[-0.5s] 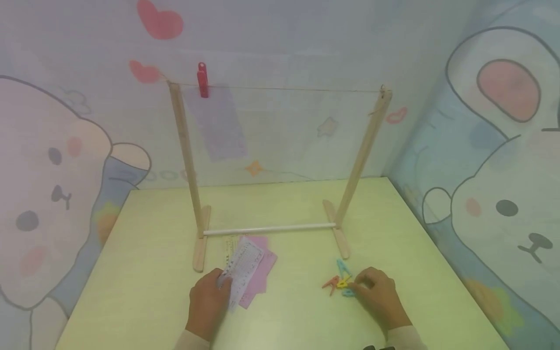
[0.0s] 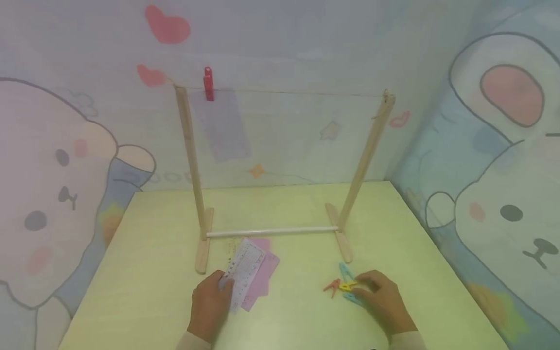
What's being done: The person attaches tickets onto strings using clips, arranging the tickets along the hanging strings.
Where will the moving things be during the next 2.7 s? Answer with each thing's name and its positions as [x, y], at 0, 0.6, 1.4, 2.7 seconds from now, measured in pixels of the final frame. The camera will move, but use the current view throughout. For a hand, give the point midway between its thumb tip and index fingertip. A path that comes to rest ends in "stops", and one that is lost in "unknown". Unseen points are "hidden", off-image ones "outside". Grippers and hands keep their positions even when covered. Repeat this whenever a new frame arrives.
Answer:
white printed ticket: [243, 274] [243, 273] [239, 264] [256, 137]
yellow clip: [348, 287] [352, 287] [360, 264] [259, 80]
left hand: [232, 273] [232, 273] [226, 261] [249, 149]
right hand: [347, 277] [351, 279] [359, 253] [262, 77]

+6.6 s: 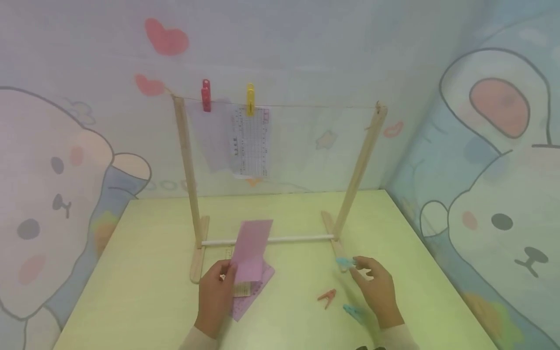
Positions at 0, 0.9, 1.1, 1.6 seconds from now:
plain pink ticket: [251, 250] [283, 151] [285, 148] [284, 146]
light blue clip: [347, 262] [310, 107] [299, 99] [289, 101]
left hand: [237, 258] [269, 171] [270, 169] [268, 166]
right hand: [346, 256] [314, 106] [303, 97] [292, 100]

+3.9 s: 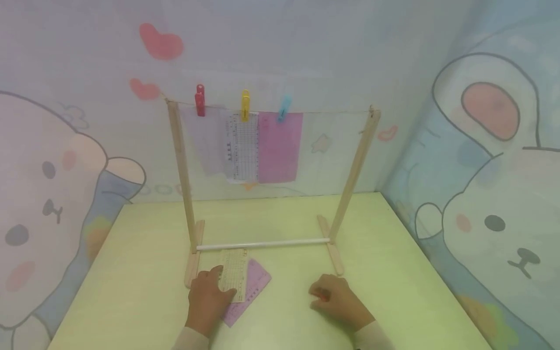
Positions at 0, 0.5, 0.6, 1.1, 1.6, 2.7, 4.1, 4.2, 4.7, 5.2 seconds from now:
yellow printed ticket: [234, 275] [233, 276] [236, 277] [239, 274] [241, 265] [249, 261] [273, 222] [274, 218] [286, 197] [293, 177]
red clip: [323, 290] [321, 282] [321, 282] [321, 283] [318, 285] [326, 255] [327, 195] [327, 190] [331, 162] [332, 136]
left hand: [230, 272] [222, 266] [223, 268] [224, 266] [224, 262] [232, 259] [252, 224] [253, 221] [261, 203] [268, 187]
right hand: [307, 289] [311, 275] [311, 274] [312, 274] [312, 274] [321, 249] [326, 192] [326, 187] [332, 161] [334, 137]

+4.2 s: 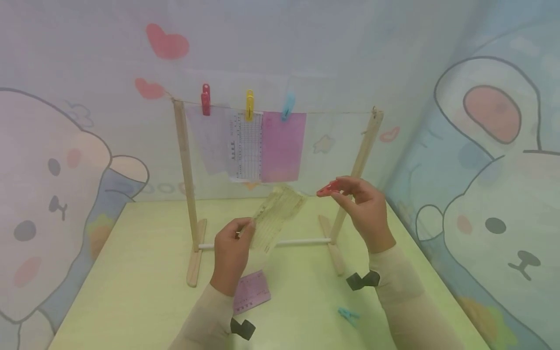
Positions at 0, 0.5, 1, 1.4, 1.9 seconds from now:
yellow printed ticket: [277, 217] [289, 196] [296, 177] [301, 162] [309, 158]
red clip: [329, 190] [334, 162] [335, 137] [334, 116] [332, 110]
left hand: [255, 220] [264, 203] [271, 186] [275, 173] [284, 168]
right hand: [328, 187] [334, 161] [337, 137] [335, 117] [334, 109]

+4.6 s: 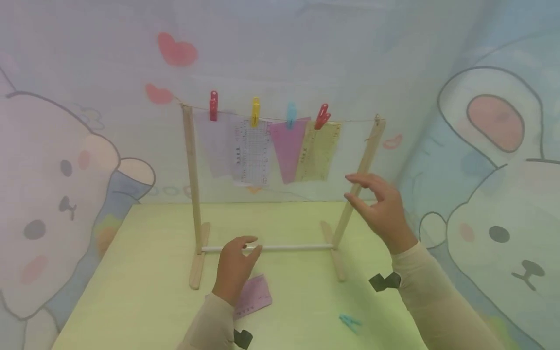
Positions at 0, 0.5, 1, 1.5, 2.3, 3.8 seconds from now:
pink printed ticket: [251, 297] [251, 297] [254, 294] [252, 292] [251, 292] [290, 251]
light blue clip: [350, 323] [350, 323] [350, 323] [350, 323] [352, 312] [375, 245]
left hand: [259, 239] [247, 264] [250, 273] [248, 275] [242, 270] [269, 230]
right hand: [341, 187] [338, 256] [347, 297] [347, 308] [350, 305] [371, 238]

